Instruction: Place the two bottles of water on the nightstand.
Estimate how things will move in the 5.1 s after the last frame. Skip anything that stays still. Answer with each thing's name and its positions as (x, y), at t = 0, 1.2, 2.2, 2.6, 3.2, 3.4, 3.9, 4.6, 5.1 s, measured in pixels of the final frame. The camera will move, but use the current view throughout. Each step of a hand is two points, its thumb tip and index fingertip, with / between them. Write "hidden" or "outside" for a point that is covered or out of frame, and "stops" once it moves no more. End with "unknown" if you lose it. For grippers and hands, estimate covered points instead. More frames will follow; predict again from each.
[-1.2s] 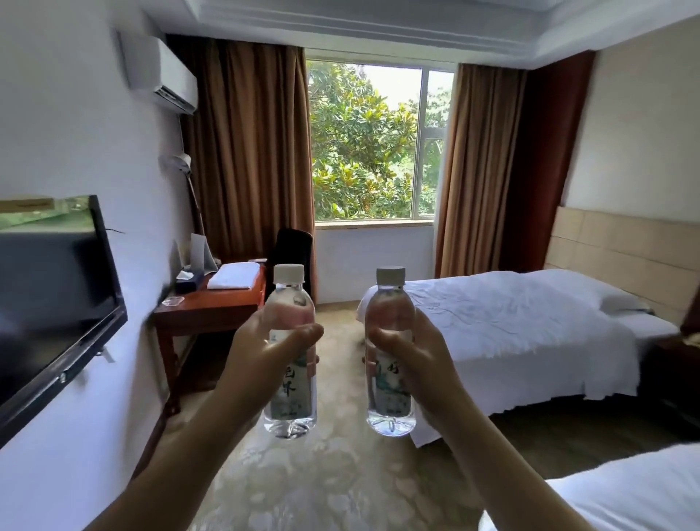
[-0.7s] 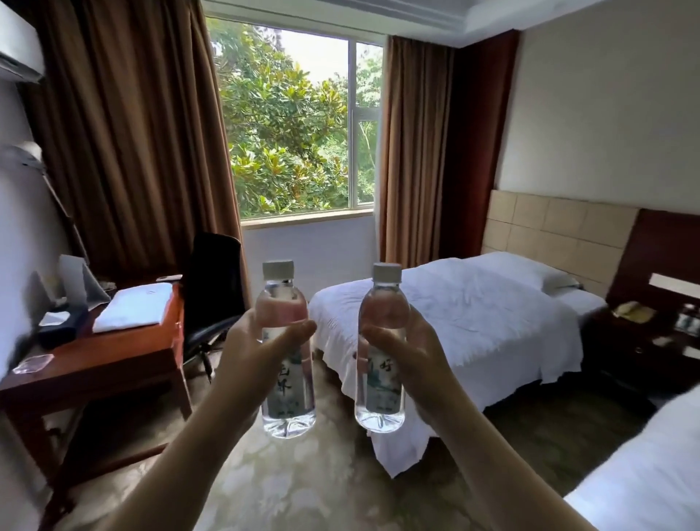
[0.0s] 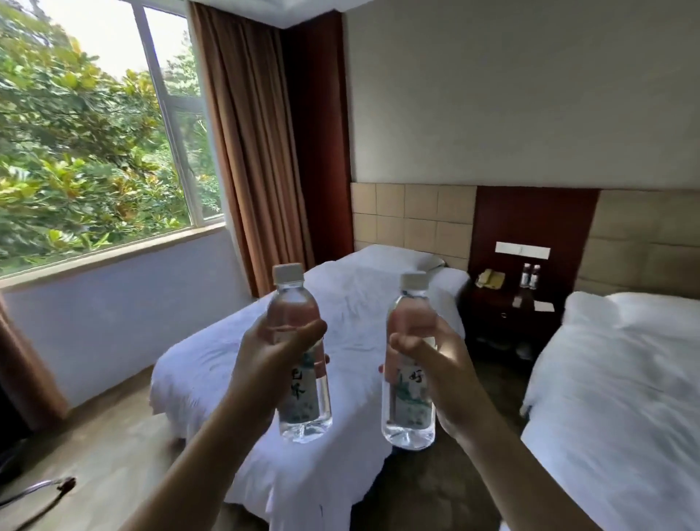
clear water bottle with white cap: (299, 357) (469, 224) (506, 202) (520, 213) (518, 264) (515, 275) stops
clear water bottle with white cap: (410, 365) (512, 230) (533, 201) (547, 216) (543, 265) (543, 278) (545, 286) stops
left hand: (333, 322)/(315, 316) (479, 214)/(477, 214) (512, 198)/(511, 196) (526, 212)/(524, 209) (524, 266)/(520, 263) (521, 278)/(516, 274) (518, 287)/(516, 282) stops
right hand: (393, 341)/(390, 323) (506, 218)/(510, 221) (531, 196)/(532, 194) (543, 211)/(546, 214) (539, 263)/(542, 265) (539, 278)/(543, 277) (537, 290)/(541, 285) stops

